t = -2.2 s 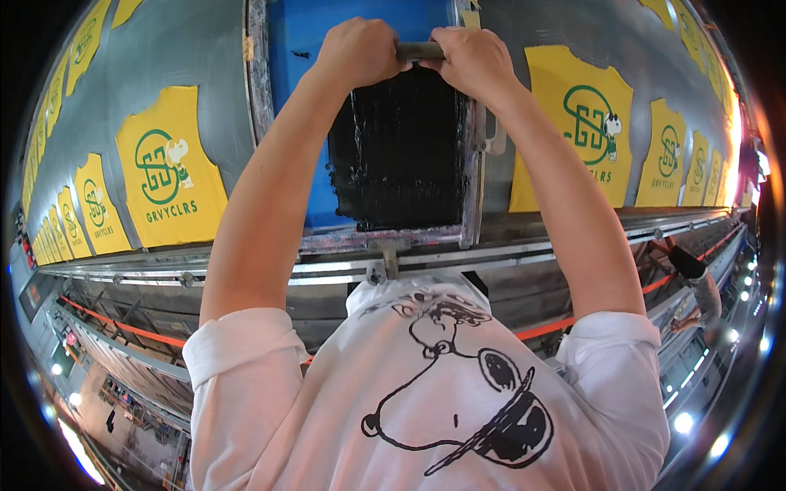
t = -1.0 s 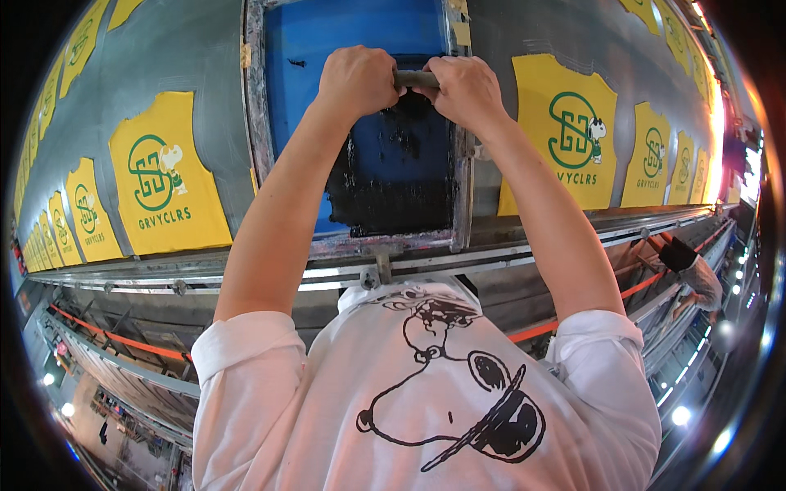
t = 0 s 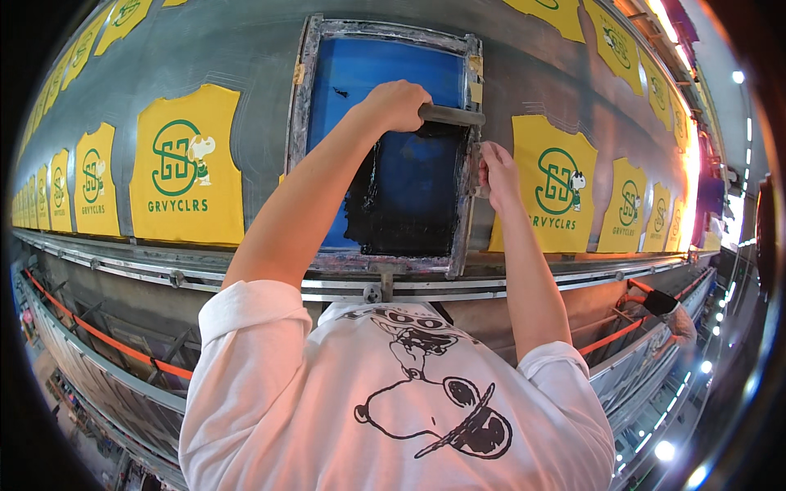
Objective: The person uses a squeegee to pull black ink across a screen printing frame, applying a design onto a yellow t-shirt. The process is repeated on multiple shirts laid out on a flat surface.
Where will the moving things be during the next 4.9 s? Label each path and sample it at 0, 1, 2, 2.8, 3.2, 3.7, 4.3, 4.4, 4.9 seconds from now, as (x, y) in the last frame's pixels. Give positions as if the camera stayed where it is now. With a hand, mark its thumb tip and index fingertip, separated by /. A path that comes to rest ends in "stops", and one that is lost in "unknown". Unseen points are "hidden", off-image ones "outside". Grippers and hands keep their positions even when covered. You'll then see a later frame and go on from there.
squeegee with blue blade: (432, 115) (255, 224) (202, 144) (212, 106) (210, 198) (204, 123) (208, 203) (207, 218) (217, 114)
blue screen printing frame: (387, 141) (254, 136) (220, 150) (220, 150) (220, 150) (220, 150) (220, 150) (220, 150) (237, 145)
left hand: (422, 126)/(426, 112) (240, 235)/(238, 219) (187, 154)/(185, 142) (206, 115)/(198, 104) (198, 204)/(192, 196) (199, 133)/(189, 124) (202, 210)/(191, 203) (201, 225)/(193, 217) (204, 127)/(206, 114)
right hand: (488, 144)/(485, 147) (325, 119)/(343, 110) (240, 123)/(263, 112) (221, 110)/(229, 101) (229, 209)/(222, 196) (212, 126)/(219, 120) (223, 211)/(222, 202) (220, 226)/(221, 216) (279, 128)/(297, 127)

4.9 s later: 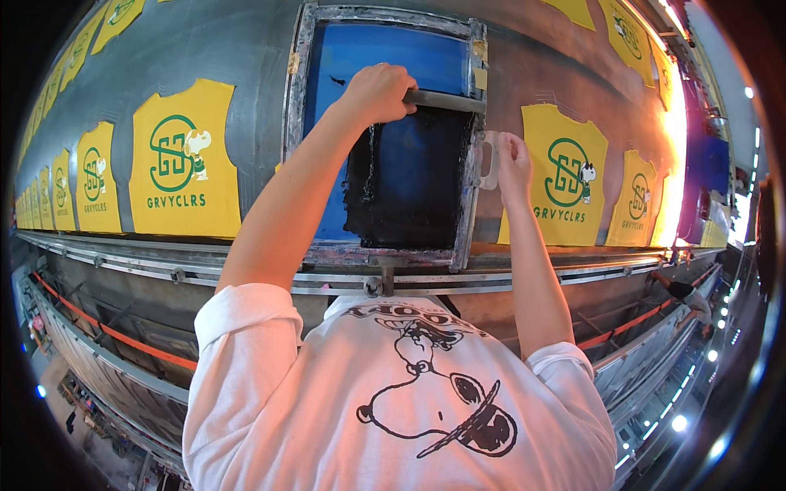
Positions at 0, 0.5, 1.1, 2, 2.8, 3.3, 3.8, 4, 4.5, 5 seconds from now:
squeegee with blue blade: (430, 101) (413, 232) (248, 224) (213, 108) (204, 214) (211, 105) (207, 205) (197, 214) (210, 108) (192, 232)
blue screen printing frame: (387, 133) (388, 130) (241, 126) (195, 143) (195, 143) (195, 143) (195, 143) (195, 143) (228, 135) (201, 143)
left hand: (410, 110)/(406, 95) (385, 249)/(405, 229) (228, 243)/(236, 218) (203, 120)/(208, 107) (192, 221)/(195, 209) (201, 117)/(201, 106) (200, 216)/(196, 201) (194, 223)/(192, 211) (201, 122)/(208, 103) (185, 247)/(186, 228)
right hand: (503, 133)/(504, 133) (494, 117)/(491, 118) (315, 105)/(329, 96) (228, 109)/(249, 86) (221, 225)/(217, 215) (218, 108)/(229, 102) (220, 214)/(219, 204) (200, 219)/(212, 204) (271, 117)/(278, 122) (260, 98)/(277, 93)

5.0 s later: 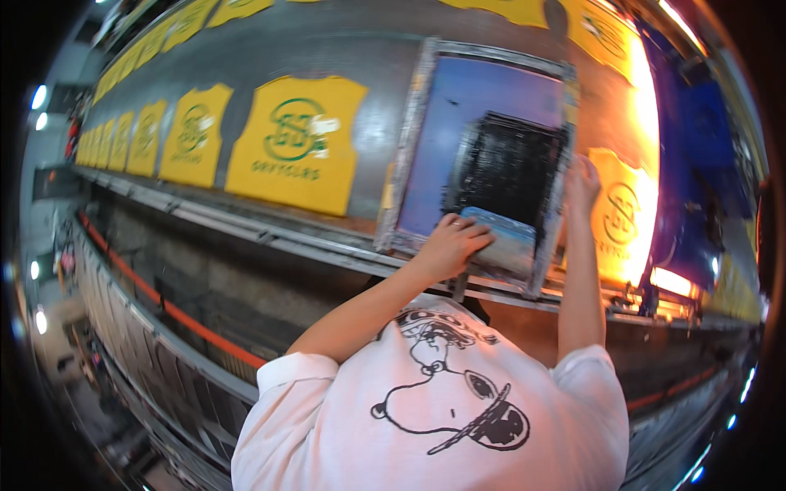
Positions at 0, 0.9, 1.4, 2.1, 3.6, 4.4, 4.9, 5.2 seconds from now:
squeegee with blue blade: (496, 242) (308, 192) (303, 184) (298, 176) (290, 163) (315, 136) (296, 172) (328, 99)
blue screen printing frame: (483, 162) (315, 122) (316, 131) stops
left hand: (468, 255)/(491, 236) (296, 206)/(304, 185) (285, 191)/(293, 175) (281, 183)/(289, 169) (275, 175)/(280, 155) (310, 143)/(304, 133) (292, 178)/(289, 164) (321, 106)/(318, 98)
right hand: (574, 156)/(574, 156) (380, 121)/(395, 116) (405, 195)/(423, 191) (475, 449)/(472, 453) (296, 194)/(298, 162) (331, 143)/(339, 140) (319, 181)/(320, 175) (342, 105)/(348, 99)

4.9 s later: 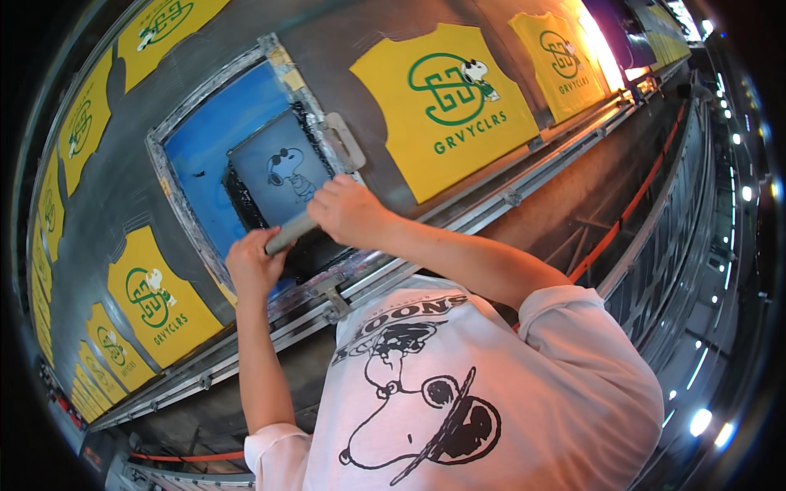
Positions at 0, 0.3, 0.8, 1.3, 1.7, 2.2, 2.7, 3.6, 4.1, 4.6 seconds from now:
squeegee with blue blade: (292, 232) (259, 137) (296, 192) (284, 176) (276, 149) (317, 253) (293, 274) (291, 285) (317, 250) (232, 300)
blue screen printing frame: (260, 184) (260, 184) (260, 184) (260, 184) (263, 187) (257, 183) (252, 193) (228, 212) (267, 190) (166, 271)
left hand: (291, 241)/(276, 232) (257, 150)/(243, 146) (292, 205)/(278, 200) (280, 196)/(264, 195) (267, 169)/(263, 149) (306, 296)/(301, 260) (286, 306)/(278, 276) (278, 305)/(274, 277) (300, 275)/(298, 247) (231, 321)/(221, 301)
right hand: (324, 219)/(321, 212) (280, 130)/(283, 119) (322, 184)/(319, 174) (353, 111)/(360, 110) (345, 116)/(347, 117) (306, 124)/(316, 123) (345, 182)/(343, 165) (561, 142)/(554, 146) (336, 134)/(343, 118) (221, 180)/(232, 163)

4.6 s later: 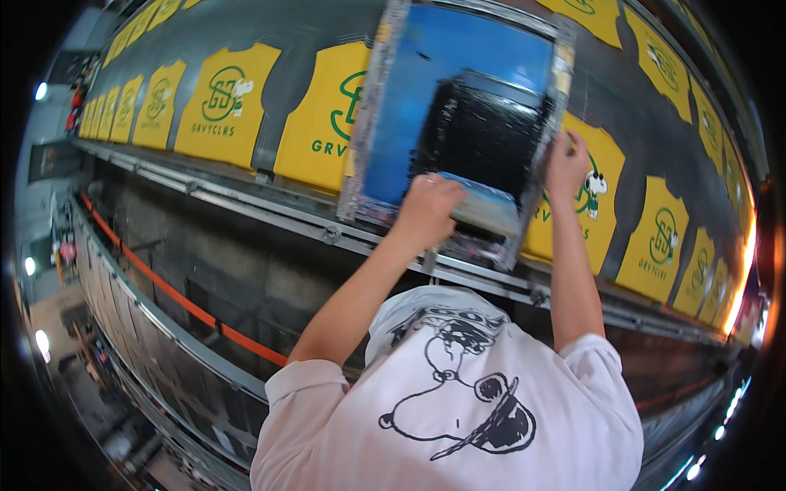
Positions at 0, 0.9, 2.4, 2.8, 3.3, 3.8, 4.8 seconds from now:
squeegee with blue blade: (476, 207) (419, 87) (421, 82) (414, 114) (397, 148) (422, 94) (242, 151)
blue screen printing frame: (461, 120) (375, 97) (366, 95) (366, 95) (366, 95) (381, 103) (240, 88)
left hand: (444, 218)/(464, 197) (400, 92)/(404, 84) (405, 90)/(404, 80) (397, 120)/(395, 108) (381, 153)/(384, 141) (403, 102)/(418, 87) (231, 166)/(243, 141)
right hand: (560, 134)/(566, 133) (469, 118)/(483, 117) (432, 91)/(444, 90) (424, 124)/(437, 122) (462, 132)/(472, 135) (484, 112)/(487, 117) (314, 77)/(325, 76)

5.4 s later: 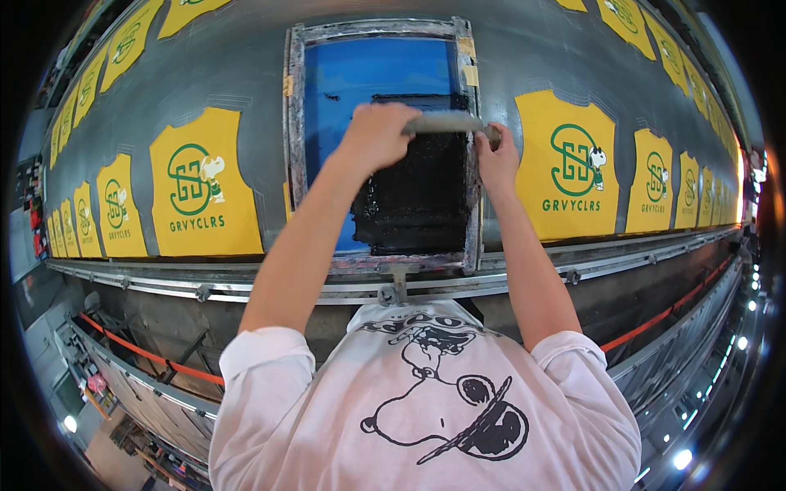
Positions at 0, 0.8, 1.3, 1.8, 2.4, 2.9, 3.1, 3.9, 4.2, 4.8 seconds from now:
squeegee with blue blade: (430, 124) (407, 136) (409, 201) (425, 113) (423, 216) (435, 115) (429, 171) (263, 237) (232, 245) (227, 136)
blue screen printing frame: (386, 141) (389, 143) (389, 143) (389, 143) (389, 143) (393, 138) (394, 138) (248, 148) (230, 162) (228, 163)
left hand: (409, 138)/(418, 117) (410, 146)/(401, 135) (403, 206)/(401, 198) (415, 125)/(403, 114) (410, 224)/(402, 214) (420, 130)/(430, 109) (412, 191)/(429, 167) (256, 254)/(263, 229) (224, 258)/(232, 238) (220, 150)/(225, 138)
right hand: (480, 134)/(491, 126) (428, 147)/(432, 143) (438, 207)/(436, 202) (438, 118)/(453, 114) (453, 208)/(463, 195) (493, 127)/(488, 129) (493, 117)/(493, 119) (315, 128)/(329, 119) (283, 144)/(298, 132) (265, 145)/(289, 132)

